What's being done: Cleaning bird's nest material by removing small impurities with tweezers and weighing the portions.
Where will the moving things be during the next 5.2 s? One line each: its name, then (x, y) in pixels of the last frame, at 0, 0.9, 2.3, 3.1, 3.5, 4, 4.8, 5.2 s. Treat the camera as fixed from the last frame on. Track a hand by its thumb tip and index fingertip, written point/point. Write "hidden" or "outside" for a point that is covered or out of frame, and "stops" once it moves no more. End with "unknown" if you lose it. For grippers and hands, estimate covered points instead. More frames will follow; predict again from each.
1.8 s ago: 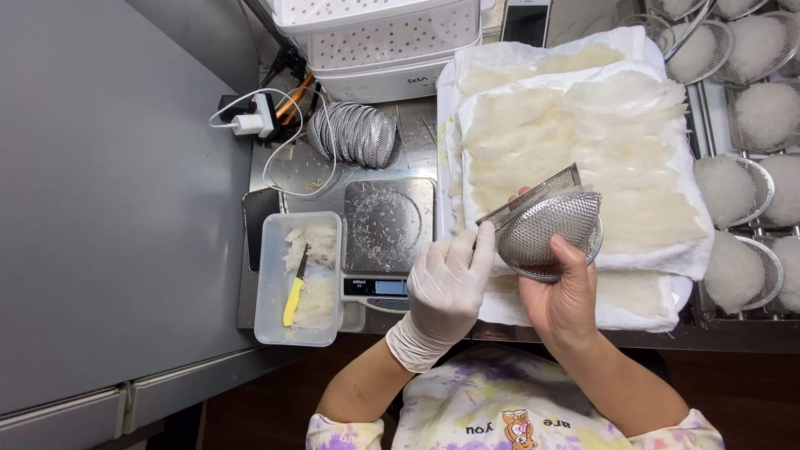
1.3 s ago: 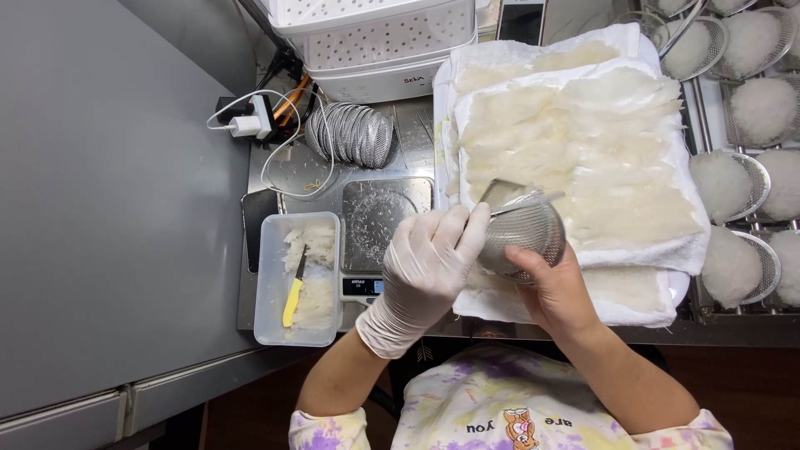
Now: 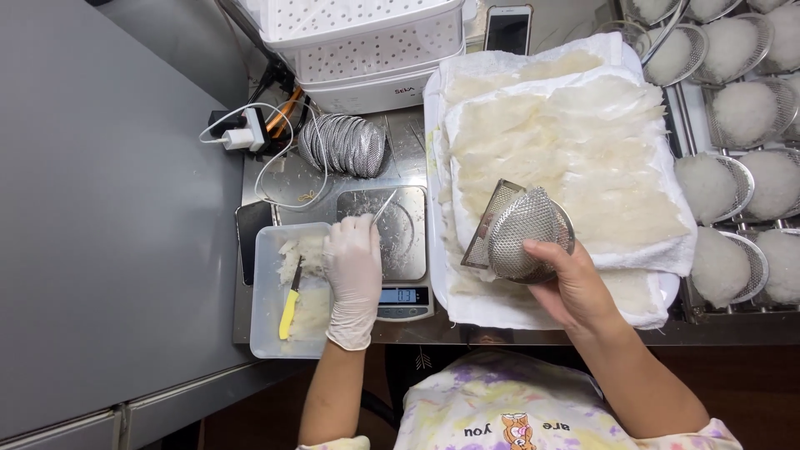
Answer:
mesh mold with bird's nest: (516, 234) (493, 233) (521, 224) (544, 223) (553, 233) (643, 181) (738, 87) (683, 104)
leaf-shaped metal mesh press: (525, 229) (496, 232) (372, 235) (364, 232) (358, 228) stops
metal tweezers: (382, 209) (384, 226) stops
left hand: (373, 227)/(373, 219) (494, 272)/(479, 223) (388, 263)/(354, 227) (377, 254)/(352, 223) (503, 269)/(505, 238) (595, 165)/(611, 156) (728, 60)/(735, 50) (610, 113)/(615, 105)
right hand: (522, 238)/(526, 221) (490, 237)/(494, 225) (576, 207)/(539, 190) (603, 204)/(560, 190) (619, 219)/(570, 203) (762, 192)/(686, 181) (784, 94)/(794, 111) (729, 103)/(724, 109)

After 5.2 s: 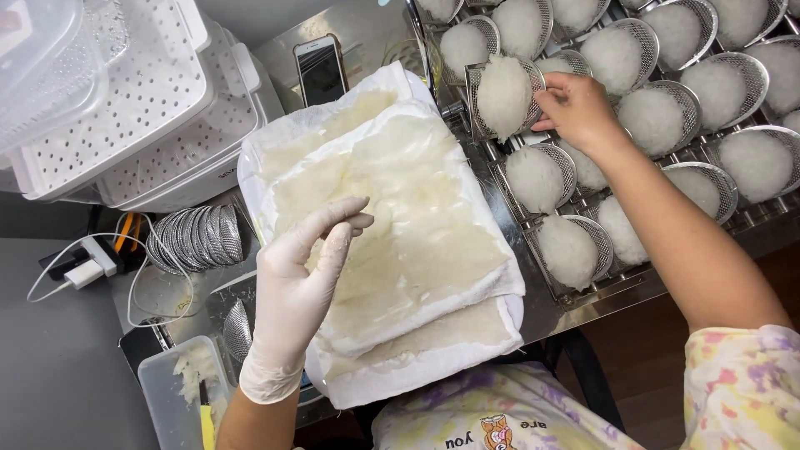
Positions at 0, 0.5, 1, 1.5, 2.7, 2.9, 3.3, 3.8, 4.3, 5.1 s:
mesh mold with bird's nest: (506, 96) (502, 105) (507, 111) (502, 113) (499, 110) stops
mesh mold with bird's nest: (468, 46) (468, 46) (468, 46) (468, 46) (468, 46) (468, 46) (468, 46) (468, 46) (470, 44) (544, 33)
left hand: (349, 227)/(362, 205) (348, 229)/(364, 211) (354, 230)/(368, 210) (350, 232)/(365, 214) (341, 244)/(356, 224) (336, 246)/(353, 228) (314, 263)/(331, 241) (298, 268)/(315, 247) (293, 269)/(311, 248) (351, 286)/(367, 263)
right hand: (536, 93)/(534, 100) (531, 97)/(527, 100) (536, 99)/(529, 96) (530, 95)/(526, 85) (527, 91)/(522, 81) (530, 61)/(526, 54) (501, 49)/(499, 44) (499, 45)/(506, 30) (496, 40)/(500, 38) (599, 32)/(607, 38)

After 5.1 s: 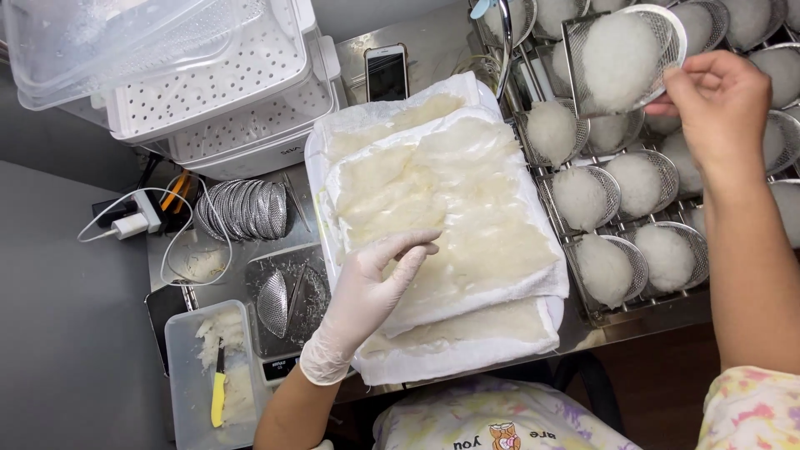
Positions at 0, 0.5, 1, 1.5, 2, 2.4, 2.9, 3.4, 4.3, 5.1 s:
mesh mold with bird's nest: (622, 59) (448, 246) (429, 279) (531, 236) (540, 226) (531, 226) (545, 225) (530, 227) (501, 251) (532, 270)
leaf-shaped metal mesh press: (272, 302) (272, 302) (272, 302) (272, 302) (272, 302) (272, 302) (272, 302) (272, 302) (278, 289) (364, 207)
left hand: (424, 252)/(438, 236) (421, 271)/(419, 288) (419, 276)/(400, 295) (335, 274)/(340, 260) (371, 258)/(355, 266) (383, 259)/(367, 259) (387, 255)/(360, 258) (391, 251)/(373, 261) (290, 297)/(269, 272) (356, 221)/(350, 176)
right hand: (667, 68)/(673, 74) (513, 234)/(528, 238) (502, 210)/(453, 184) (615, 205)/(570, 161) (614, 206)/(575, 166) (589, 201)/(552, 172) (597, 209)/(567, 178) (580, 209)/(549, 180) (557, 219)/(525, 171) (582, 255)/(552, 195)

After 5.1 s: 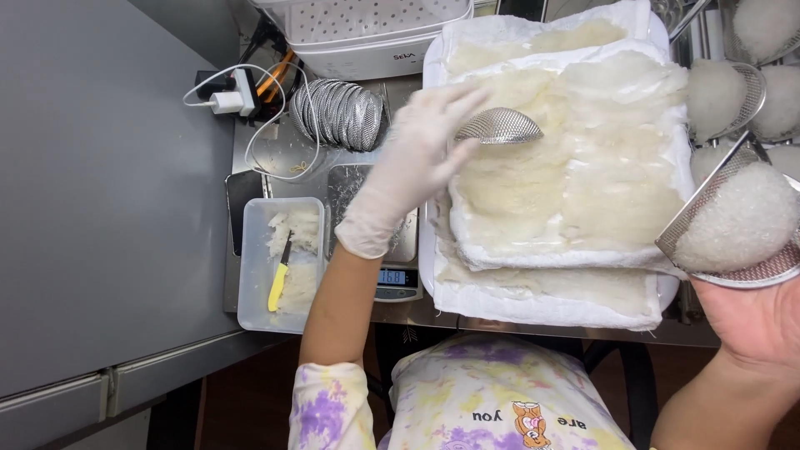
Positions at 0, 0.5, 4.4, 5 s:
mesh mold with bird's nest: (738, 217) (713, 214) hidden (682, 240)
metal tweezers: (372, 200) (368, 198) (535, 120) (535, 120)
left hand: (477, 141)/(488, 89) (365, 207)/(366, 202) (313, 291)/(305, 268) (436, 204)/(465, 203)

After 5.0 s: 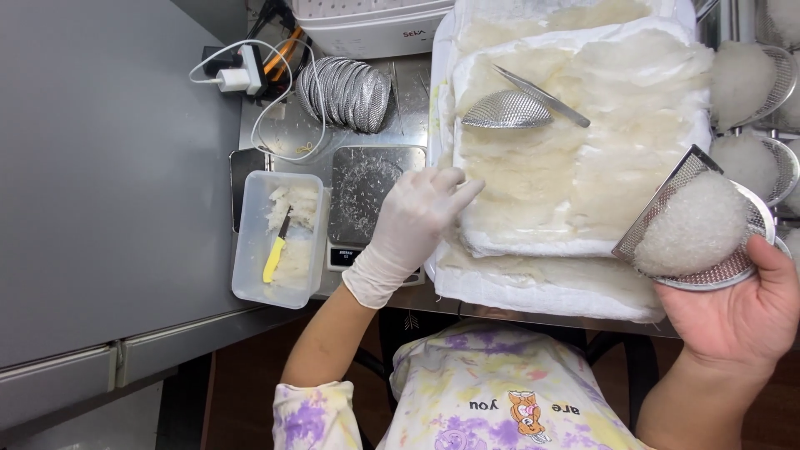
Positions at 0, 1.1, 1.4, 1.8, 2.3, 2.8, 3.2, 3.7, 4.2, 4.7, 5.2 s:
mesh mold with bird's nest: (694, 225) (713, 219) (720, 220) (728, 226) (712, 219) (702, 217) (699, 215) stops
metal tweezers: (544, 96) (544, 96) (544, 96) (550, 117) (571, 98) (516, 172) (530, 184) stops
left hand: (440, 182)/(469, 182) (508, 174)/(510, 163) (513, 98)/(531, 97) (519, 85)/(533, 92) (548, 117)/(550, 113) (542, 171)/(551, 160) (548, 183)/(561, 164) (548, 189)/(559, 171) stops
right hand: (752, 237)/(731, 180) (773, 232)/(747, 180) (783, 235)/(755, 181) (793, 240)/(764, 185) (775, 231)/(744, 180) (765, 228)/(730, 177) (760, 228)/(735, 178) (755, 225)/(728, 176) stops

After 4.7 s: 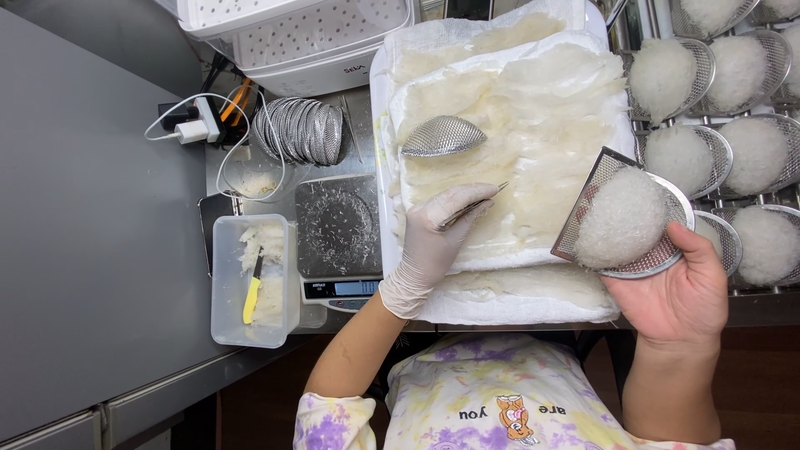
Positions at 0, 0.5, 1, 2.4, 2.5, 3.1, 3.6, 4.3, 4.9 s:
mesh mold with bird's nest: (621, 216) (622, 217) (619, 215) (598, 214) (624, 210) (620, 199) stops
metal tweezers: (470, 207) (469, 208) (432, 228) (564, 359) (451, 320) (433, 252) stops
left hand: (487, 207)/(493, 190) (485, 207)/(491, 193) (458, 217)/(459, 210) (543, 385)/(564, 373) (473, 324)/(481, 314) (457, 239)/(459, 230) stops
right hand: (670, 224)/(644, 177) (670, 225)/(643, 178) (665, 224)/(639, 178) (638, 226)/(620, 172) (667, 228)/(654, 166) (663, 216)/(661, 163) (661, 211)/(656, 161) (660, 212)/(652, 160) (656, 212)/(646, 160)

